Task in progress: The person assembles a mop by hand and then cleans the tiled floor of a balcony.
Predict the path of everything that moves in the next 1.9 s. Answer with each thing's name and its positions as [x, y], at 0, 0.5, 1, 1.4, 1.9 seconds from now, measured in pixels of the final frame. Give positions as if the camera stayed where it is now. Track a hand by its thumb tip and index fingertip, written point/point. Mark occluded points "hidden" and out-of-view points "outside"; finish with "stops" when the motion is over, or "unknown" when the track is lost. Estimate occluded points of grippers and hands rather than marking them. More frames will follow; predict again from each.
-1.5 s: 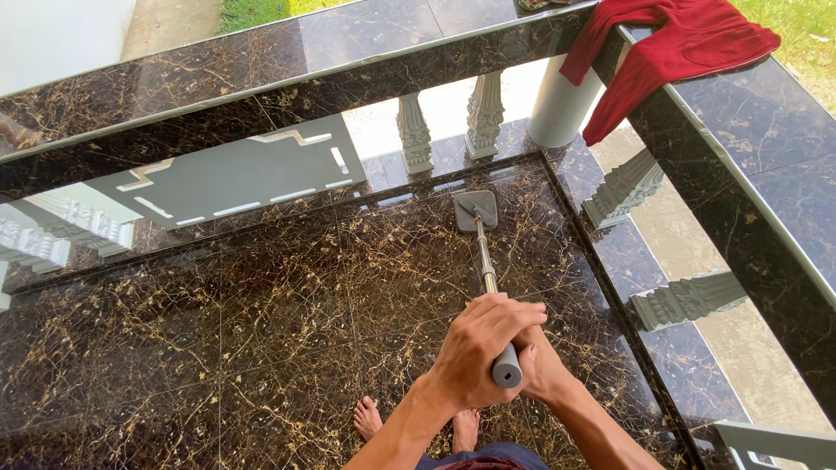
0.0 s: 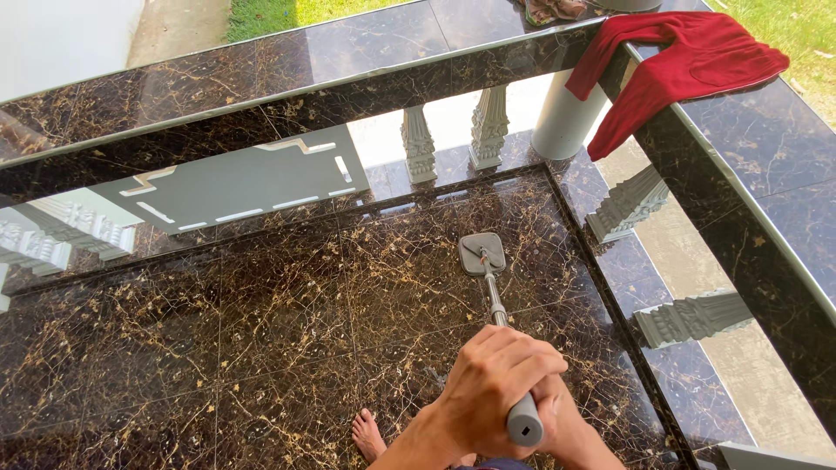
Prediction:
grey flat mop with metal handle: [499, 313] [493, 310] [471, 300] [488, 283] [520, 253]
left hand: [546, 397]/[555, 380] [521, 378]/[535, 366] [484, 388]/[495, 366] [506, 368]/[515, 343] [559, 309]/[567, 283]
right hand: [506, 344]/[512, 338] [478, 374]/[471, 348] [466, 390]/[459, 375] [476, 376]/[468, 358] [516, 328]/[511, 314]

